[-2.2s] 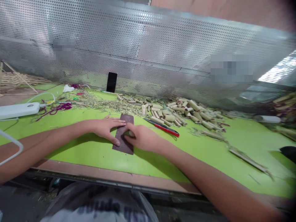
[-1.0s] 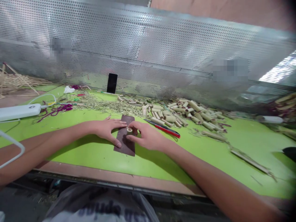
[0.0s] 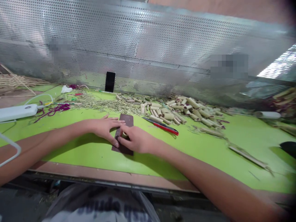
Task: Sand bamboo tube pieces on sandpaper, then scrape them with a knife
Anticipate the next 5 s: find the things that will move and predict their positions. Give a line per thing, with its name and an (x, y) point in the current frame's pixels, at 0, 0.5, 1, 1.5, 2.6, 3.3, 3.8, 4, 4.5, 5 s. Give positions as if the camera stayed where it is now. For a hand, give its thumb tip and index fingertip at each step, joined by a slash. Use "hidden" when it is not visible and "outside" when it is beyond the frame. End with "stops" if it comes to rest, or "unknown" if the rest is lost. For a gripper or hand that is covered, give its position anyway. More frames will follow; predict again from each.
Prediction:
brown sandpaper sheet: (124, 134) (119, 132) (108, 118) stops
short bamboo tube piece: (125, 136) (134, 130) (128, 132) (124, 133) (123, 125) (123, 133) stops
red and black utility knife: (162, 126) (162, 126) (162, 126) hidden (149, 121) (133, 131) (135, 131) (134, 131) (134, 130) (134, 135)
left hand: (118, 147)/(126, 125) (112, 145)/(122, 122) (112, 124)/(117, 114) (123, 144)/(129, 130) (124, 132)/(126, 121) (124, 140)/(126, 129) (119, 132)/(130, 125) (126, 139)/(129, 125) (126, 142)/(130, 125) (127, 141)/(126, 129)
right hand: (121, 136)/(123, 135) (128, 133)/(128, 134) (127, 135)/(125, 125) (139, 121)/(139, 118) (148, 126)/(150, 125) (131, 132)/(136, 134) (133, 131)/(136, 134) (132, 133)/(135, 135) (130, 130)/(132, 131) (131, 135)/(134, 136)

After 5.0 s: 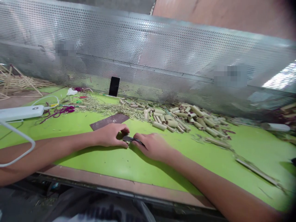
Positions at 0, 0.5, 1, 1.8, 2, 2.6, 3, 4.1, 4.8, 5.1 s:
red and black utility knife: (136, 141) (139, 136) (138, 137) (139, 140) (139, 140) (138, 140) (138, 142) (135, 141) (133, 139) (133, 139)
left hand: (129, 147)/(129, 134) (127, 147)/(132, 129) (131, 149)/(130, 131) (128, 144)/(130, 138) (129, 145)/(130, 139) (129, 147)/(132, 134) (130, 130)/(127, 135) (135, 134)/(128, 136) (132, 133)/(125, 136) (133, 130)/(122, 135)
right hand: (133, 141)/(136, 141) (135, 135)/(139, 138) (135, 137)/(138, 139) (134, 140)/(138, 142) (135, 142)/(139, 144) (135, 141)/(137, 143) (134, 143)/(138, 145) (131, 141)/(134, 139) stops

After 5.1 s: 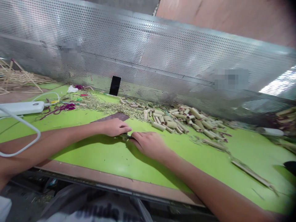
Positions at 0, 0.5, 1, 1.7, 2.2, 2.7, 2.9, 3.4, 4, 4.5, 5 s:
red and black utility knife: (132, 138) (131, 140) (131, 140) (129, 142) (135, 145) (131, 139) (131, 140) (134, 141) (132, 141) (130, 143) (136, 143)
left hand: (132, 129)/(121, 134) (130, 134)/(117, 133) (127, 133)/(117, 132) (128, 132)/(117, 132) (124, 132)/(114, 131) (128, 131)/(116, 132) (127, 132)/(116, 132) (125, 132)/(115, 132) (126, 132)/(116, 132) (127, 133)/(116, 132) (124, 133)/(113, 133)
right hand: (130, 139)/(134, 140) (129, 141)/(132, 141) (128, 142)/(133, 141) (129, 143)/(133, 143) (134, 146)/(139, 146) (129, 140)/(134, 140) (128, 141)/(134, 141) (132, 142)/(137, 143) (129, 142)/(133, 142) (127, 143)/(132, 143) (133, 144)/(138, 145)

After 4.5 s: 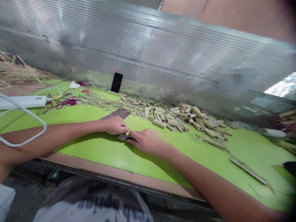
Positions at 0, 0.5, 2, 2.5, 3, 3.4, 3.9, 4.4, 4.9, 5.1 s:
red and black utility knife: (131, 139) (137, 140) (137, 140) (134, 140) (136, 141) (137, 141) (133, 139) (132, 139) (135, 140) (137, 140)
right hand: (128, 139)/(133, 139) (134, 140)/(139, 141) (133, 142)/(138, 143) (131, 141)/(136, 142) (131, 142)/(137, 142) (133, 142)/(139, 143) (131, 138)/(135, 140) (128, 139)/(133, 140) (132, 141)/(137, 143) (133, 142)/(138, 143)

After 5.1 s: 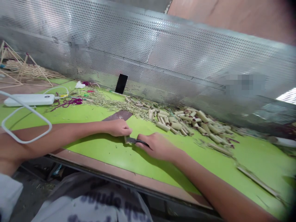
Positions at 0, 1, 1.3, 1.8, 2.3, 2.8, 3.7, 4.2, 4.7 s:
red and black utility knife: (140, 142) (134, 140) (137, 146) (135, 141) (134, 140) (135, 139) (135, 142) (138, 142) (137, 140)
right hand: (136, 143)/(140, 144) (131, 142)/(135, 142) (136, 147)/(141, 148) (133, 142)/(136, 142) (132, 141)/(136, 140) (133, 141)/(136, 140) (133, 143)/(138, 143) (136, 143)/(141, 145) (134, 140)/(139, 142)

